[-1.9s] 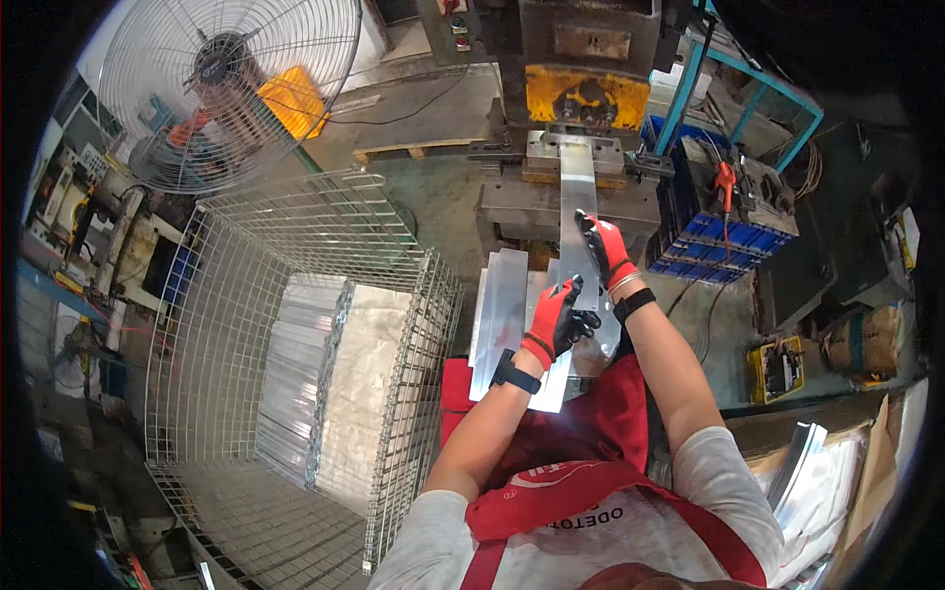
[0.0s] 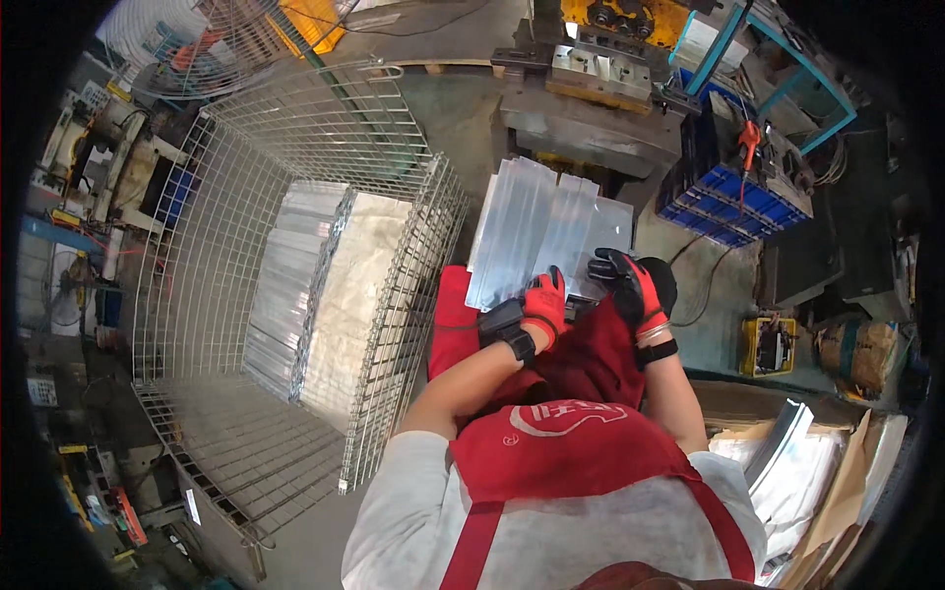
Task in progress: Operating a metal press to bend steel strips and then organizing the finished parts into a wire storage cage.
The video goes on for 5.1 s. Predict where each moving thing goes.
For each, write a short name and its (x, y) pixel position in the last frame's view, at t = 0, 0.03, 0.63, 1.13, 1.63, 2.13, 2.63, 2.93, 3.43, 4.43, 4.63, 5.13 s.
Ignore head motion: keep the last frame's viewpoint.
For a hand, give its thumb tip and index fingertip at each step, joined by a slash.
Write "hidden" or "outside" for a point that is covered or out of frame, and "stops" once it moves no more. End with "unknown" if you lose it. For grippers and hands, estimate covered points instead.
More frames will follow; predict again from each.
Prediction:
flat steel strip: (564, 236) (565, 235) (571, 239) (598, 151) (597, 144) (596, 144) (596, 144) (595, 146) (598, 143) (606, 194) (599, 168) (595, 144)
left hand: (568, 313)/(551, 264) (565, 313)/(553, 265) (551, 298)/(547, 270) (569, 226)/(583, 210) (589, 188)/(604, 199) (587, 184)/(599, 196) (591, 187)/(601, 195) (587, 187)/(598, 194) (592, 185)/(600, 196) (514, 210)/(507, 186) (561, 239)/(583, 234) (582, 192)/(606, 209)
right hand: (624, 260)/(602, 254) (624, 260)/(602, 254) (626, 249)/(613, 236) (602, 142)/(593, 147) (607, 132)/(591, 135) (601, 140)/(594, 151) (601, 141)/(594, 145) (600, 147)/(591, 145) (602, 140)/(597, 150) (608, 189)/(614, 191) (607, 151)/(611, 165) (603, 121)/(603, 132)

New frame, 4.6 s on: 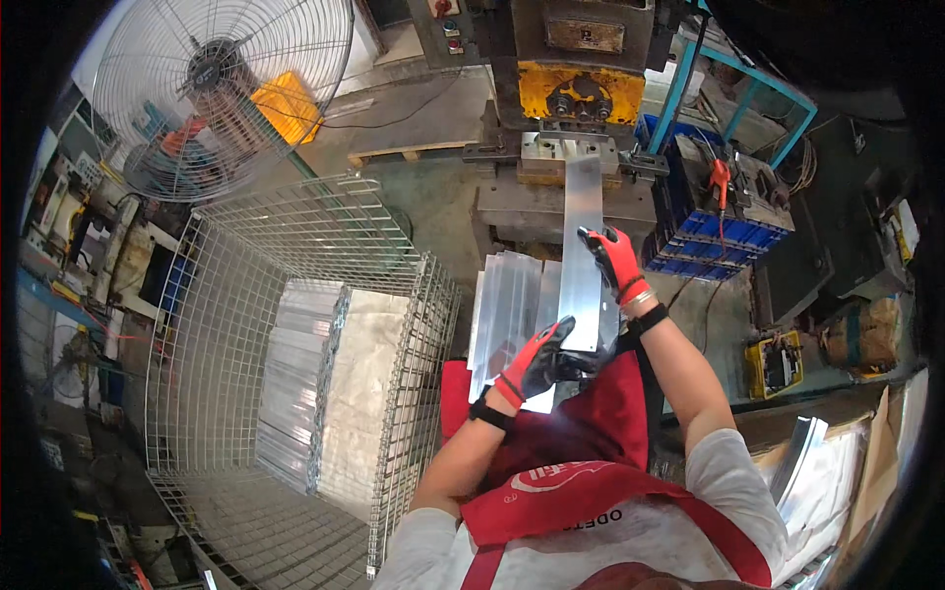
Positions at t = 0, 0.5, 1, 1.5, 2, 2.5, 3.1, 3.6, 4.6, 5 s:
flat steel strip: (582, 252) (576, 228) (577, 229) (576, 228) (576, 229) (575, 228) (574, 333) (544, 336) hidden hidden
flat steel strip: hidden hidden hidden hidden hidden hidden hidden hidden (589, 274) (577, 237)
left hand: (553, 329)/(575, 319) (569, 279)/(593, 291) (573, 279)/(588, 288) (574, 276)/(583, 281) (575, 276)/(585, 285) (574, 277)/(589, 285) (559, 373)/(557, 374) (509, 366)/(490, 361) (566, 328)/(568, 316) (550, 298)/(564, 299)
right hand: (588, 232)/(593, 245) (581, 202)/(582, 213) (580, 223)/(579, 241) (580, 224)/(570, 224) (580, 222)/(572, 229) (582, 222)/(572, 222) (587, 352)/(582, 337) (549, 385)/(563, 385) (614, 290)/(601, 283) (579, 221)/(576, 229)

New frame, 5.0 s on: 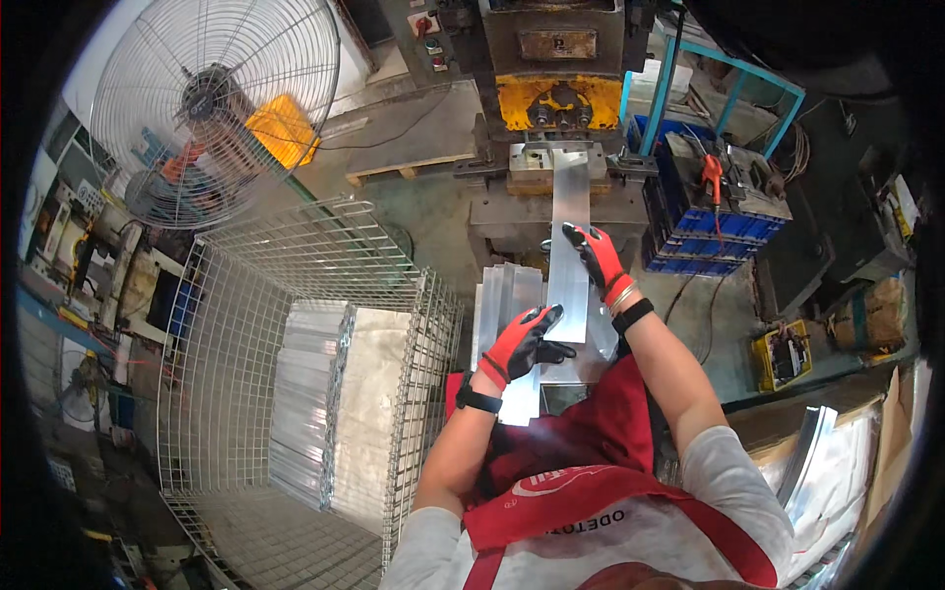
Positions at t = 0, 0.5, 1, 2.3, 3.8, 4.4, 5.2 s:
left hand: (545, 307)/(560, 307) (563, 282)/(579, 290) (566, 282)/(577, 294) (563, 286)/(571, 297) (559, 319)/(562, 290) (568, 283)/(581, 298) (568, 283)/(582, 296)
right hand: (570, 229)/(568, 237) (576, 217)/(560, 218) (568, 226)/(568, 237) (571, 228)/(569, 238) (567, 201)/(570, 212) (576, 232)/(564, 230) (572, 229)/(563, 232)

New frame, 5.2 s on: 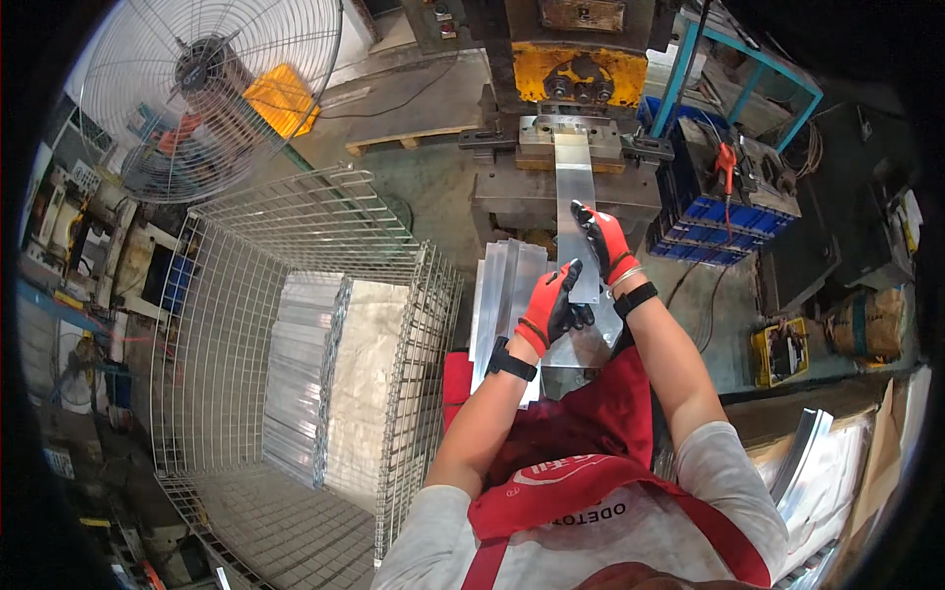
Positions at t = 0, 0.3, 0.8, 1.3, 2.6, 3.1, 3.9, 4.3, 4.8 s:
flat steel strip: (576, 217) (578, 214) (594, 252) (549, 332) hidden hidden hidden hidden hidden
stack of steel strips: (506, 307) (506, 307) (506, 307) (506, 307) (523, 319) (515, 327) (544, 296) (554, 296) (541, 317)
left hand: (575, 265)/(588, 279) (578, 262)/(590, 279) (574, 323)/(590, 333) (519, 395)/(528, 381) (510, 355)/(513, 342) (517, 363)/(522, 352) (527, 351)/(520, 332) (533, 368)/(530, 338) (536, 418)/(530, 382)
right hand: (580, 208)/(570, 211) (582, 211)/(576, 211) (609, 252)/(578, 244) (562, 317)/(567, 325) (553, 358)/(555, 354) (555, 359)/(546, 348) (560, 357)/(553, 318) (557, 355)/(557, 331) (560, 400)/(557, 381)

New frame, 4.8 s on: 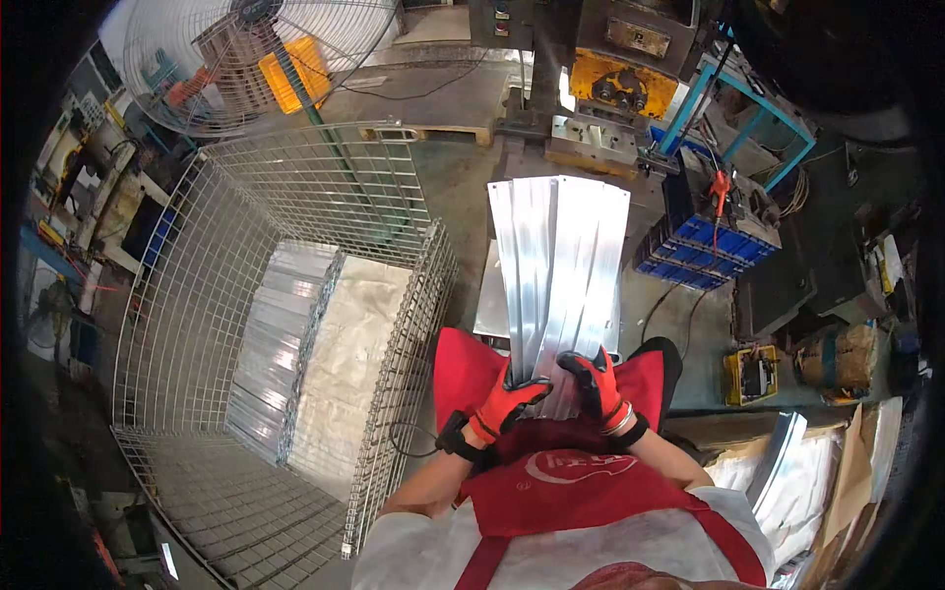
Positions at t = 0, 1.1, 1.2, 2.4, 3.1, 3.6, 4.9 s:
stack of steel strips: (558, 288) (626, 291) (620, 300) outside (227, 444) (223, 398) (241, 413)
left hand: (542, 389)/(537, 354) (634, 444)/(617, 393) (642, 449)/(621, 400) outside outside/(218, 589) outside (268, 444)/(273, 437)
right hand: (571, 368)/(568, 350) (668, 384)/(625, 391) (671, 378)/(629, 394) outside (258, 487)/(276, 478) (242, 398)/(241, 399) (260, 411)/(262, 414)

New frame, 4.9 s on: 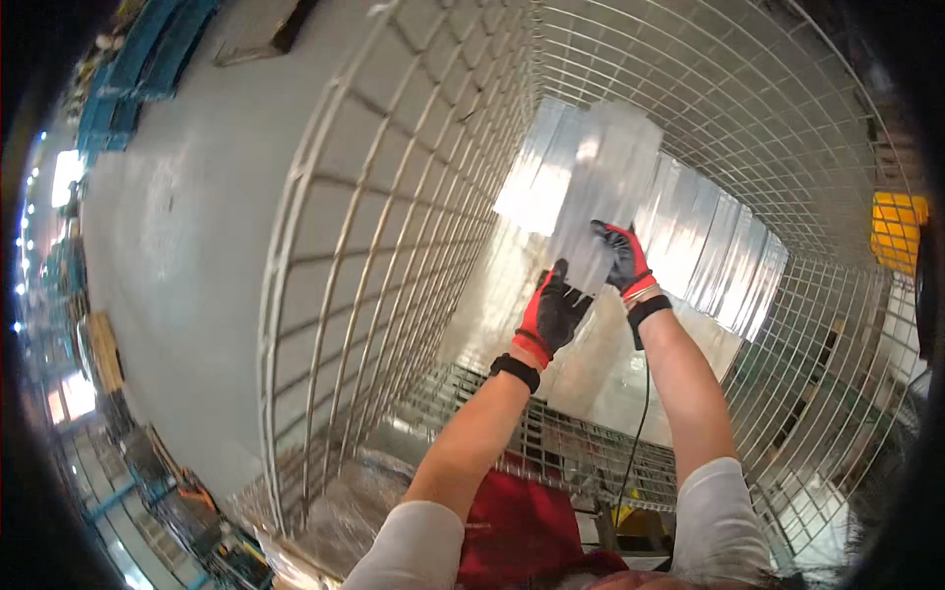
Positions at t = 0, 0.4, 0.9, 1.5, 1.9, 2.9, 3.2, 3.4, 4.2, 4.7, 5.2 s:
stack of steel strips: (602, 195) (548, 174) (541, 170) (543, 163) (540, 164) (543, 164) (541, 163) (539, 156) stops
left hand: (553, 268)/(562, 266) (516, 225)/(523, 222) (510, 210)/(518, 212) (515, 198)/(532, 205) (526, 211)/(523, 219) (505, 209)/(510, 217) (506, 212)/(523, 222) (499, 202)/(522, 207) (497, 201)/(515, 203) (500, 199)/(518, 198) (504, 197)/(516, 194)
right hand: (604, 233)/(594, 220) (553, 192)/(542, 190) (537, 182)/(565, 171) (549, 184)/(556, 170) (553, 178)/(566, 166) (559, 172)/(566, 165) (552, 168)/(562, 163) (539, 166)/(550, 158) (529, 177)/(546, 151) (530, 189)/(546, 167) (522, 197)/(526, 167)

